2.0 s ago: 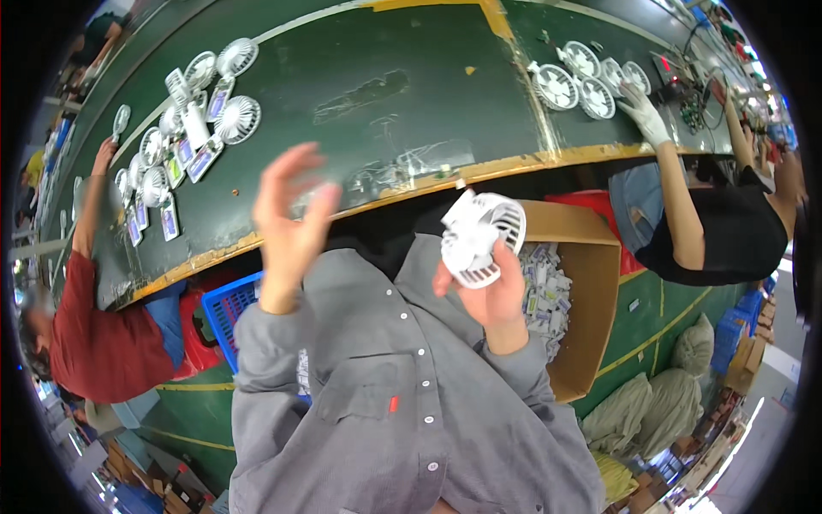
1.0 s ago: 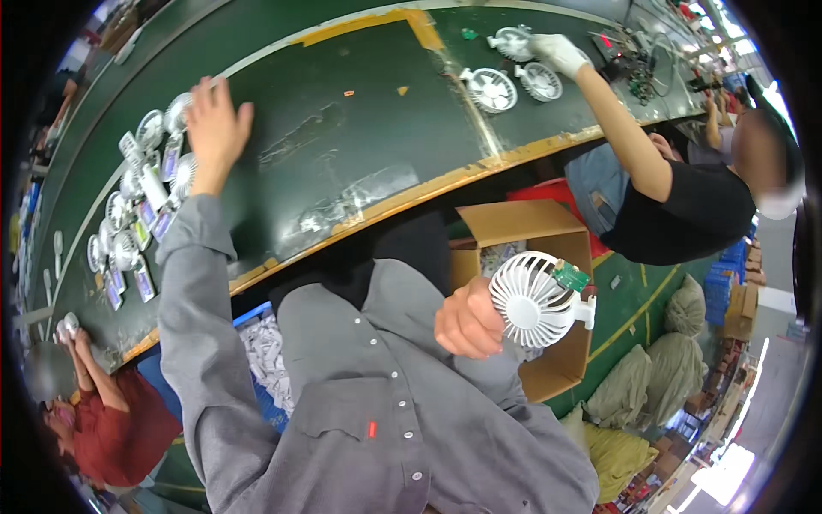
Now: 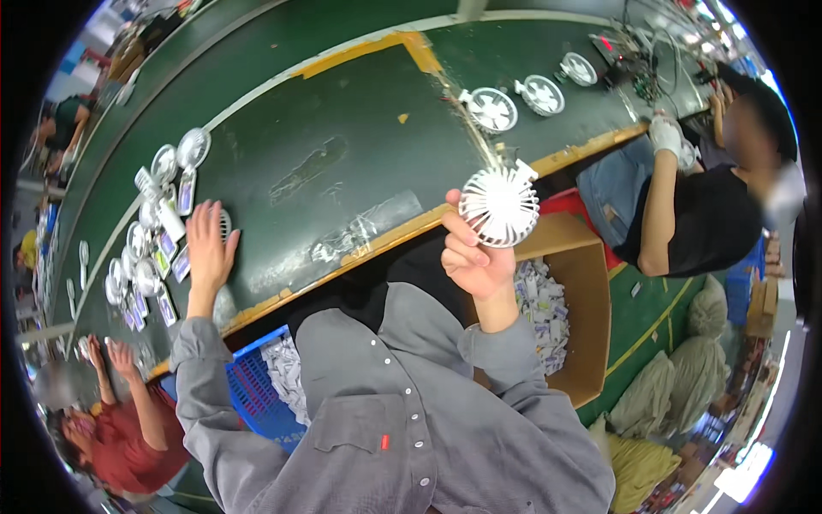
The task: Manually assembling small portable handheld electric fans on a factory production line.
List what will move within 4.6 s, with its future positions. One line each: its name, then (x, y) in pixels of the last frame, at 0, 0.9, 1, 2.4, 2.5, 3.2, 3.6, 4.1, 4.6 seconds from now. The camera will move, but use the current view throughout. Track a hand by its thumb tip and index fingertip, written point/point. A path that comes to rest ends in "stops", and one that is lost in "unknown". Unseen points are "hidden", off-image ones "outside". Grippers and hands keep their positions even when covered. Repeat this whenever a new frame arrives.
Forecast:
white fan head with circuit board: (498, 206) (441, 122) stops
white fan head with circuit board: (221, 227) (235, 288) (253, 287) (390, 348) (375, 352) (416, 312) (502, 267) (469, 162) (508, 126)
white fan head with circuit board: (146, 184) (146, 184) (146, 184) (146, 184) (146, 184) (146, 184) (148, 183) (212, 199) (266, 271)
fan handle with purple battery: hidden (218, 373) (237, 372) (491, 395) (515, 365) hidden hidden hidden hidden
fan handle with green battery: (169, 218) (169, 218) (169, 218) (169, 218) (169, 218) (169, 218) (172, 205) (227, 231) (352, 305)
left hand: (233, 231)/(217, 201) (220, 274)/(254, 199) (225, 267)/(268, 200) (353, 307)/(358, 298) (333, 303)/(334, 291) (365, 250)/(355, 213) (187, 203)/(164, 196) (203, 213)/(209, 181) (364, 311)/(342, 265)
right hand: (489, 205)/(455, 201) (382, 262)/(395, 172) (372, 282)/(379, 201) (492, 353)/(487, 368) (514, 325)/(508, 338) (438, 263)/(423, 263) (496, 228)/(463, 223) (488, 133)/(488, 137) (421, 258)/(419, 213)

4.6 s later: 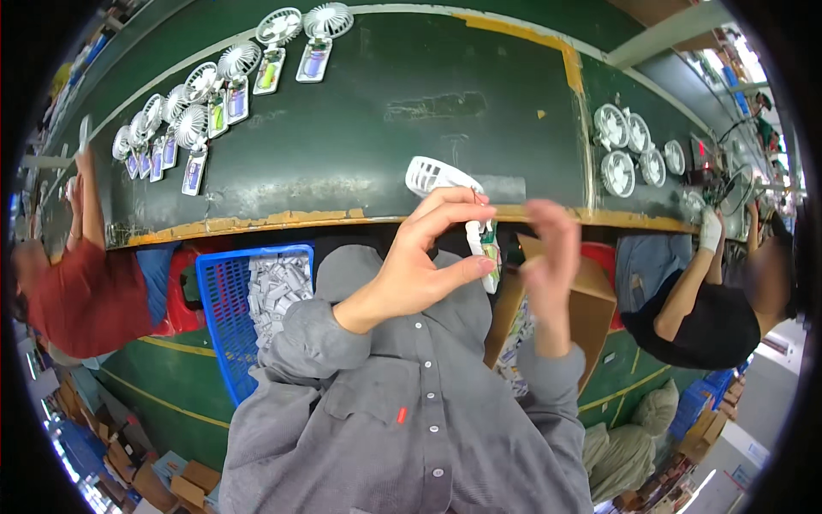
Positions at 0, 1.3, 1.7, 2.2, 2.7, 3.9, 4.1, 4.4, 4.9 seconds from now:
white fan head with circuit board: (441, 177) (486, 264) (490, 271) (465, 292) (434, 289) (441, 319) (507, 264) (560, 280) (574, 310)
white fan head with circuit board: (191, 126) (191, 126) (191, 126) (191, 126) (191, 126) (191, 126) (191, 126) (240, 180) (305, 172)
fan handle with green battery: (488, 257) (500, 320) (498, 319) (504, 339) (460, 366) hidden hidden hidden hidden
fan handle with purple battery: (194, 171) (194, 171) (194, 171) (194, 171) (194, 171) (194, 171) (194, 171) (194, 171) (233, 187)
left hand: (485, 267)/(491, 214) (489, 312)/(503, 294) (489, 307)/(495, 298) (463, 322)/(465, 306) (458, 341)/(482, 335) (385, 215)/(388, 193) (333, 198)/(314, 163) (269, 194)/(239, 159) (327, 188)/(301, 140)
right hand: (531, 243)/(550, 204) (516, 285)/(484, 301) (512, 286)/(483, 295) (520, 302)/(488, 331) (477, 341)/(464, 337) (496, 300)/(465, 286) (552, 269)/(531, 241) (600, 284)/(592, 254) (622, 308)/(603, 295)

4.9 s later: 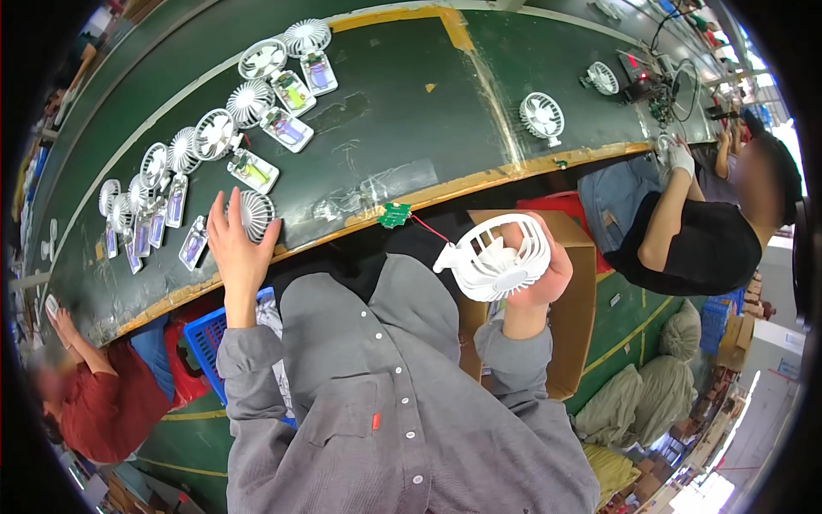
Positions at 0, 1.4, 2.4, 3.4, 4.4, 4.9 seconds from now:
white fan head with circuit board: (541, 116) (541, 116) (552, 75) (571, 65) stops
white fan head with circuit board: (501, 257) (585, 140) (600, 138) stops
white fan head with circuit board: (252, 216) (260, 219) (208, 212) (304, 221) (405, 244) (416, 276)
fan handle with purple battery: (194, 245) (197, 241) hidden (407, 302) (432, 310) (473, 316)
left hand: (272, 224)/(237, 190) (273, 227)/(245, 190) (218, 230)/(181, 201) (255, 204)/(313, 172) (411, 281)/(423, 251) (404, 299)/(415, 288)
right hand: (557, 241)/(529, 235) (618, 143)/(615, 146) (537, 95)/(547, 80) (422, 263)/(412, 268) (424, 280)/(415, 277) (413, 300)/(410, 311)

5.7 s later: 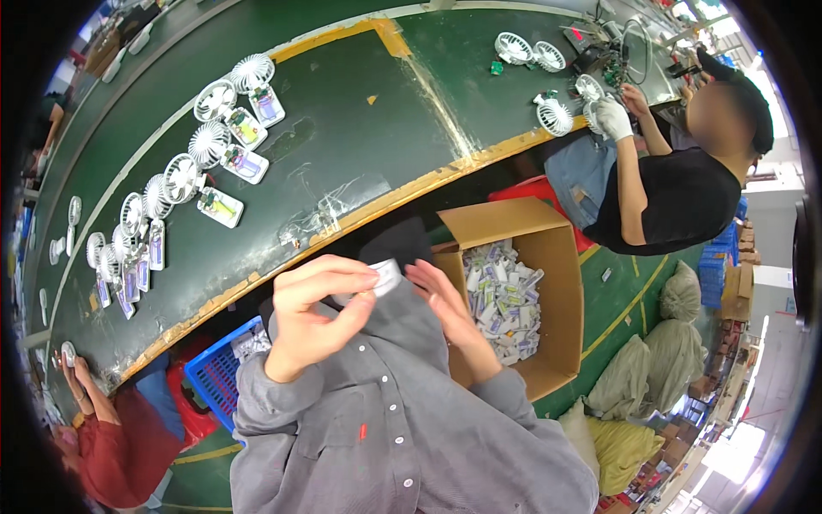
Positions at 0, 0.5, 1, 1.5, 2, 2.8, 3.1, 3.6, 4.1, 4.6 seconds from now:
white fan head with circuit board: (375, 279) (387, 272) (355, 263) (518, 212) (474, 87) (482, 69) stops
white fan head with circuit board: (252, 73) (252, 73) (252, 73) (252, 73) (344, 113) (351, 187) (316, 220) (383, 280) (429, 283) (297, 254)
fan handle with purple battery: (267, 105) (267, 105) (267, 105) (267, 105) (381, 149) (402, 181) (378, 242) (395, 334) (396, 341) (505, 299)
left hand: (364, 292)/(368, 276) (317, 263)/(312, 243) (407, 309)/(413, 296) (269, 117)/(252, 92) (338, 139)/(358, 106) (361, 195)/(359, 165) (327, 228)/(331, 191) (378, 314)/(391, 295) (378, 316)/(384, 306) (316, 286)/(317, 275)
right hand: (435, 294)/(423, 262) (428, 260)/(411, 239) (358, 303)/(376, 245) (570, 212)/(504, 163) (460, 102)/(478, 73) (384, 200)/(389, 178) (393, 228)/(383, 228) (380, 304)/(373, 311) (384, 316)/(381, 331) (492, 303)/(495, 303)

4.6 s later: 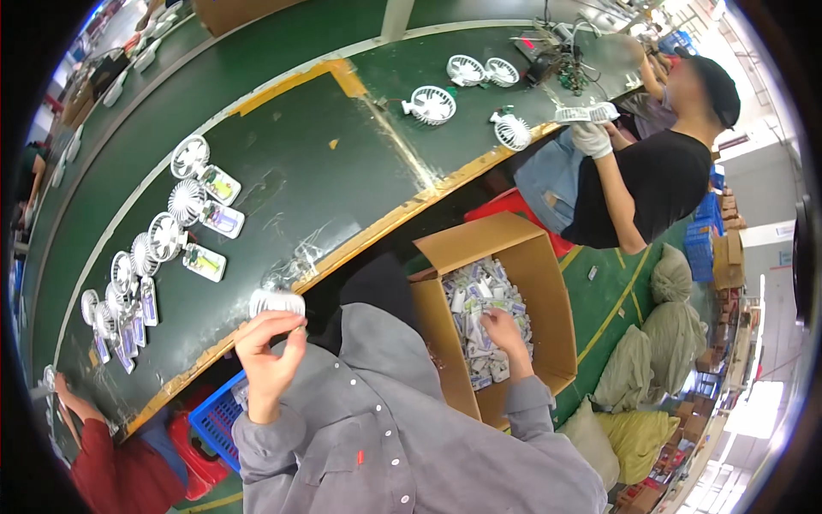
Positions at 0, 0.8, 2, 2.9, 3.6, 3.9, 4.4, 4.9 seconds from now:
white fan head with circuit board: (276, 306) (374, 325) (469, 221) (420, 111) stops
white fan head with circuit board: (190, 157) (190, 157) (202, 150) (290, 162) (326, 331) (334, 345) (368, 342) (300, 319)
fan handle with green battery: (220, 185) (220, 185) (227, 196) (339, 210) (417, 362) (412, 387) (410, 385) hidden
left hand: (299, 332)/(298, 322) (296, 277)/(292, 261) (207, 170)/(207, 163) (292, 211)/(292, 197) (374, 356)/(385, 337) (385, 369)/(393, 353) (377, 366)/(381, 353) (317, 346)/(316, 339)
right hand: (476, 321)/(479, 321) (416, 309)/(365, 294) (481, 212)/(419, 207) (312, 242)/(317, 198) (446, 332)/(388, 342) (393, 358)/(392, 362) (384, 361)/(382, 357) (471, 322)/(479, 314)

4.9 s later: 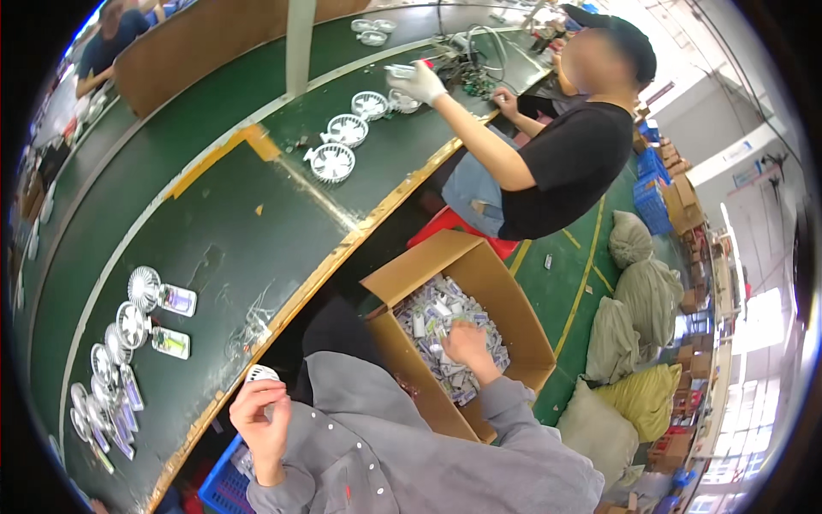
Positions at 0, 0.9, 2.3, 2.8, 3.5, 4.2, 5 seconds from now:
white fan head with circuit board: (262, 378) (338, 322) (326, 187) stops
white fan with purple battery: (145, 288) (145, 288) (110, 258) (118, 231) (118, 231) (140, 182) (210, 371)
left hand: (285, 399)/(281, 393) (295, 354)/(266, 319) (171, 213)/(158, 184) (162, 260)/(145, 245) (164, 265)/(149, 255) (153, 190)/(130, 179) (268, 397)/(231, 348)
right hand: (430, 344)/(436, 334) (367, 291)/(337, 288) (331, 342)/(330, 331) (324, 354)/(325, 346) (358, 359)/(357, 357) (353, 328)/(351, 313) (282, 296)/(260, 285)

